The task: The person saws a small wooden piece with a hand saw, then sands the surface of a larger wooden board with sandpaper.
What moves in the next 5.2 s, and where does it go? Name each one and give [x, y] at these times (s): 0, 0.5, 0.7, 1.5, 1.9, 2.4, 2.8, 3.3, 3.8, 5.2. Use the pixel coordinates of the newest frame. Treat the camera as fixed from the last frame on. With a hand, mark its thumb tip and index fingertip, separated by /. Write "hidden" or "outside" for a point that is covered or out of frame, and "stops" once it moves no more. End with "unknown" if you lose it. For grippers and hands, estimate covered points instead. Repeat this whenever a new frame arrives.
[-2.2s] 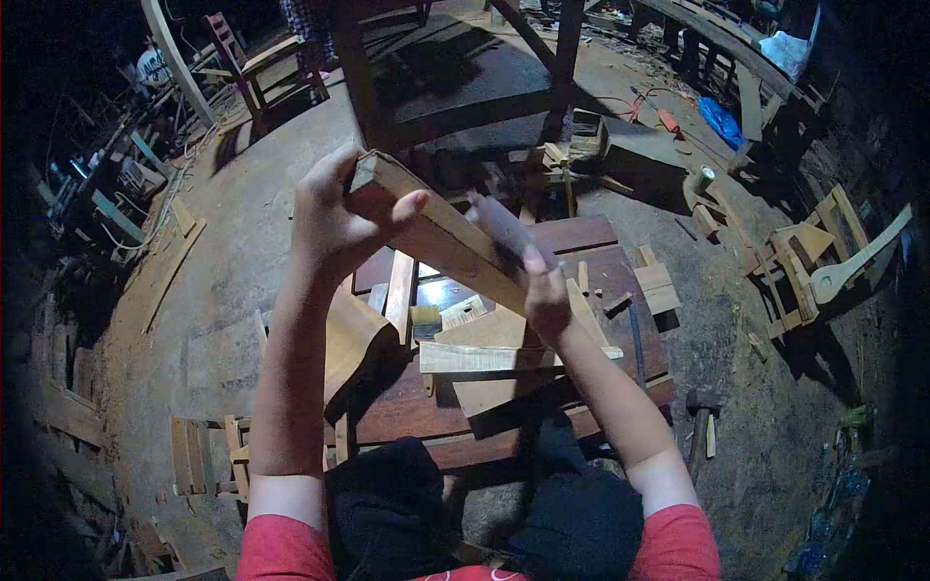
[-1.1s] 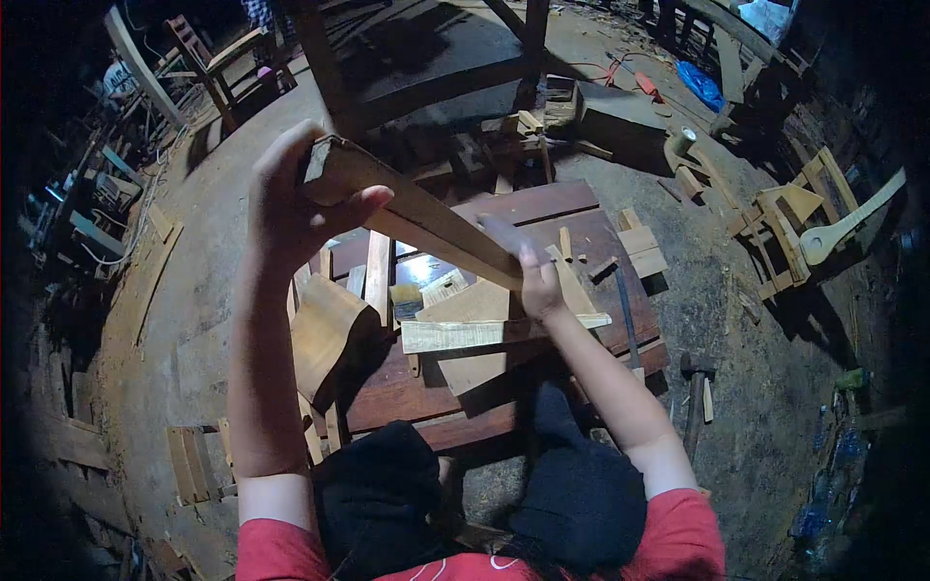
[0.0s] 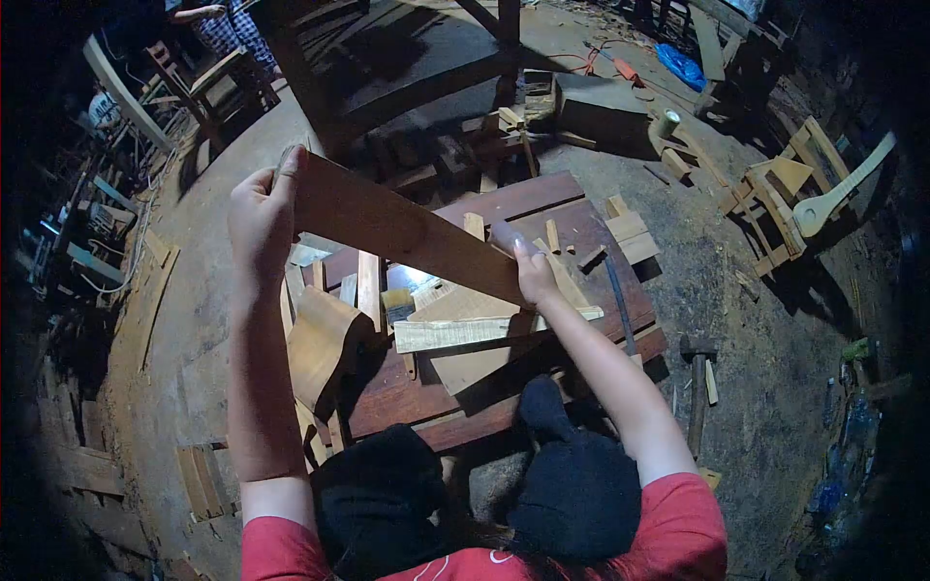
long wooden board: [407, 232] [391, 228] [384, 228] [389, 213] [406, 218] [415, 219] [408, 210] [411, 210] [402, 214] [396, 211]
rolled sheet of sandpaper: [511, 241] [465, 214] [476, 217] [427, 188] [506, 229] [523, 238] [478, 198] [475, 194] [490, 213] [460, 180]
left hand: [294, 152]/[302, 184] [307, 165]/[294, 195] [317, 168]/[298, 190] [318, 157]/[299, 180] [327, 155]/[305, 172] [340, 161]/[318, 166] [348, 152]/[317, 158] [343, 150]/[316, 162] [335, 156]/[304, 171] [339, 156]/[311, 167]
right hand: [515, 244]/[511, 252] [467, 228]/[448, 193] [483, 237]/[463, 206] [434, 226]/[422, 196] [506, 225]/[491, 209] [505, 231]/[488, 222] [490, 233]/[476, 214] [497, 209]/[470, 203] [505, 227]/[488, 218] [478, 213]/[465, 202]

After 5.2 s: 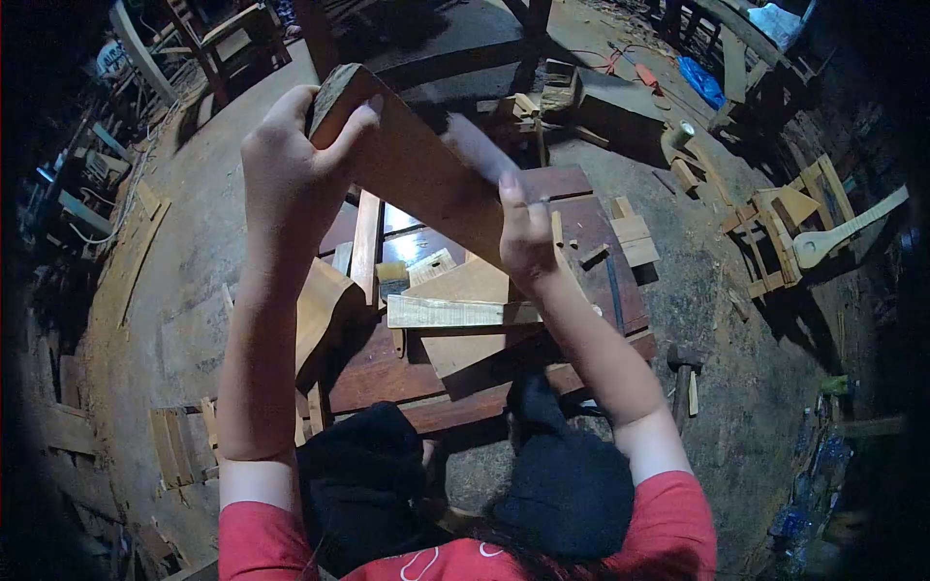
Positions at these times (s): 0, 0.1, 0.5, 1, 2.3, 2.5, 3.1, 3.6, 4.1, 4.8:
long wooden board: [424, 177] [426, 178] [443, 182] [458, 173] [500, 186] [484, 161] [428, 171] [437, 181] [435, 176] [428, 183]
rolled sheet of sandpaper: [484, 157] [490, 161] [510, 176] [528, 185] [557, 186] [541, 162] [518, 190] [494, 159] [470, 120] [536, 234]
left hand: [373, 109]/[335, 117] [376, 111]/[340, 118] [391, 121]/[357, 107] [402, 105]/[374, 118] unknown
right hand: [499, 194]/[485, 181] [502, 212]/[500, 182] [515, 231]/[520, 206] [463, 237]/[498, 151] [472, 249]/[512, 171] [480, 213]/[506, 141] [522, 201]/[506, 191] [513, 175]/[501, 172] [509, 170]/[484, 137] [539, 232]/[523, 219]

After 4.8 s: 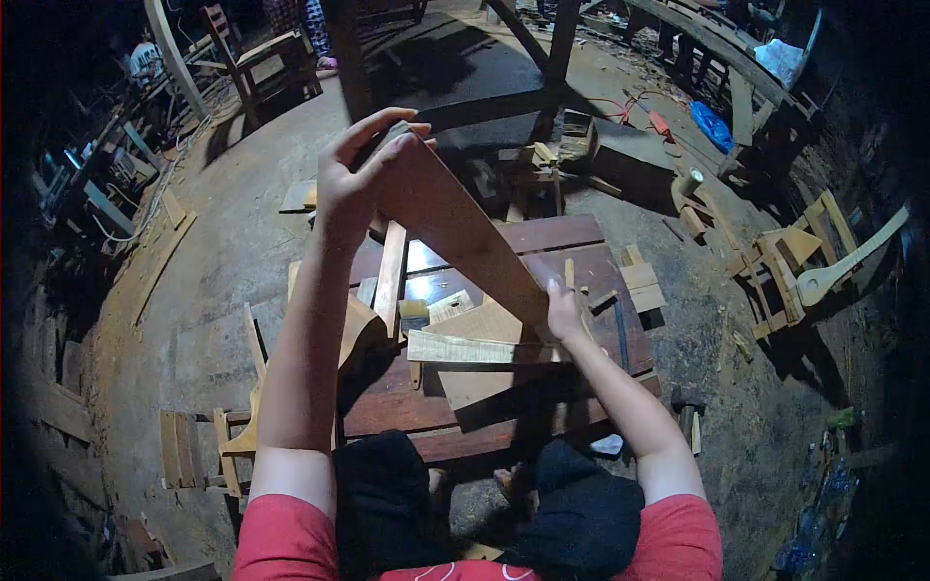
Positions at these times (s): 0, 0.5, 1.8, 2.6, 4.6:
long wooden board: [462, 232] [464, 232] [489, 221] [473, 220] [488, 214]
rolled sheet of sandpaper: [549, 280] [547, 276] [519, 200] [550, 275] [534, 228]
left hand: [410, 136]/[413, 115] [424, 135]/[428, 107] [444, 123]/[444, 100] [431, 118]/[435, 100] [446, 116]/[445, 94]
right hand: [552, 278]/[538, 266] [551, 279]/[542, 270] [541, 240]/[528, 231] [550, 271]/[543, 270] [541, 254]/[537, 246]

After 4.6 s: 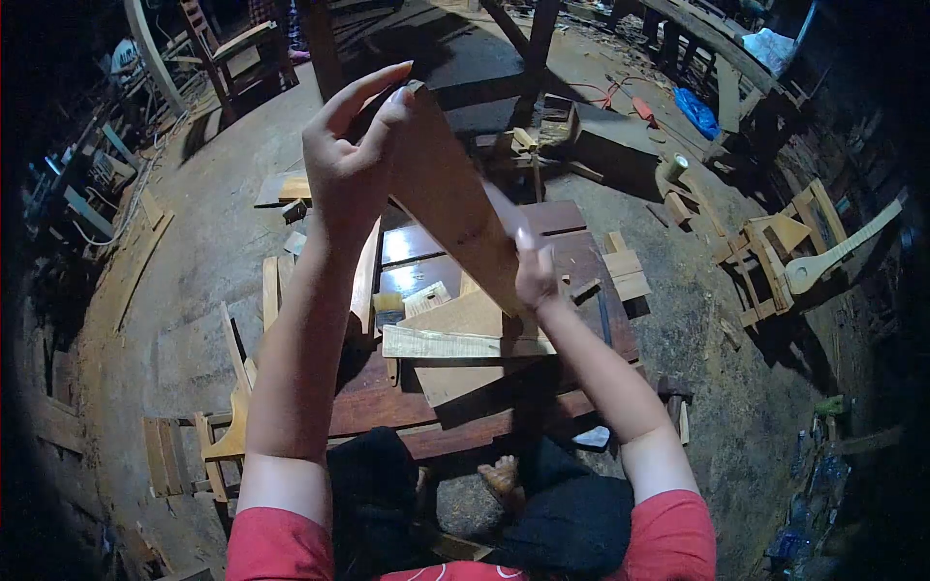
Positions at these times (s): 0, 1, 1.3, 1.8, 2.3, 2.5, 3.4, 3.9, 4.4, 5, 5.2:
long wooden board: [453, 203] [436, 200] [436, 202] [436, 199] [433, 201] [431, 198] [434, 213] [419, 211] [423, 212] [435, 221] [426, 210]
rolled sheet of sandpaper: [510, 216] [497, 207] [501, 211] [504, 217] [531, 269] [527, 263] [522, 274] [491, 264] [477, 232] [514, 271] [483, 225]
left hand: [404, 97]/[405, 73] [376, 90]/[373, 73] [378, 90]/[378, 73] [377, 90]/[376, 74] [363, 96]/[364, 83] [360, 92]/[361, 81] [308, 120]/[364, 104] [300, 129]/[347, 108] [301, 131]/[350, 110] [295, 133]/[348, 109] [301, 123]/[359, 101]
right hand: [518, 243]/[514, 235] [512, 238]/[499, 214] [515, 234]/[498, 210] [508, 236]/[499, 211] [530, 276]/[528, 281] [527, 269]/[525, 291] [526, 278]/[520, 293] [492, 288]/[487, 270] [484, 254]/[474, 226] [506, 279]/[505, 251] [488, 248]/[478, 217]

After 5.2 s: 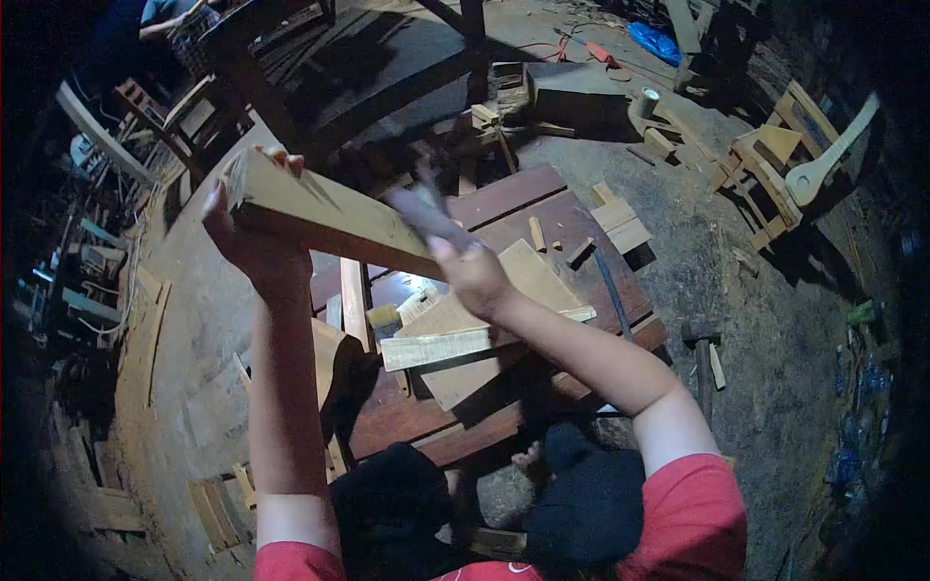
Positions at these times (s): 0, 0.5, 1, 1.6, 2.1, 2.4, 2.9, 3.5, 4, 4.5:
long wooden board: [356, 228] [352, 222] [343, 220] [330, 219] [327, 220] [347, 235] [365, 231] [385, 233] [367, 241] [370, 239]
rolled sheet of sandpaper: [430, 221] [450, 225] [457, 233] [418, 225] [431, 231] [512, 261] [496, 242] [520, 235] [497, 223] [527, 231]
left hand: [210, 189]/[258, 146] [213, 177]/[257, 136] [211, 177]/[254, 145] [209, 183]/[251, 152] [208, 186]/[251, 159] [203, 201]/[245, 172] [201, 189]/[238, 185] [221, 202]/[255, 223] [306, 202]/[262, 215] [313, 192]/[265, 212]
right hand: [441, 244]/[424, 214] [457, 249]/[440, 220] [463, 251]/[451, 227] [433, 256]/[417, 228] [442, 256]/[427, 226] [508, 273]/[509, 271] [488, 283]/[507, 270] [519, 264]/[531, 246] [498, 238]/[484, 217] [527, 247]/[514, 224]

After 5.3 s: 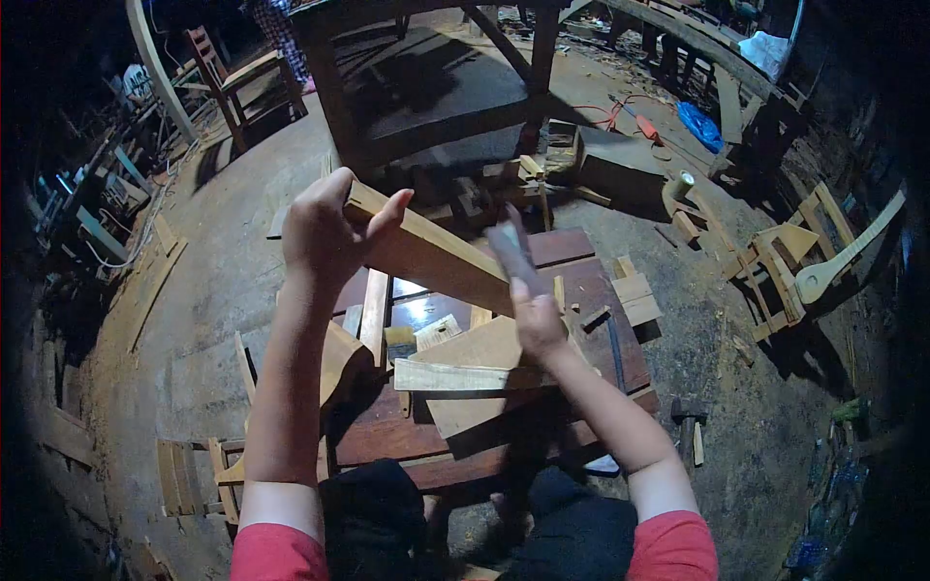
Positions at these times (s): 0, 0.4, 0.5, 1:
rolled sheet of sandpaper: [514, 257] [525, 258] [489, 249] [572, 301]
left hand: [409, 199]/[347, 211] [409, 197]/[348, 209] [409, 199]/[346, 210] [393, 227]/[346, 209]
right hand: [520, 286]/[511, 264] [529, 274]/[518, 263] [503, 279]/[488, 257] [573, 303]/[572, 319]

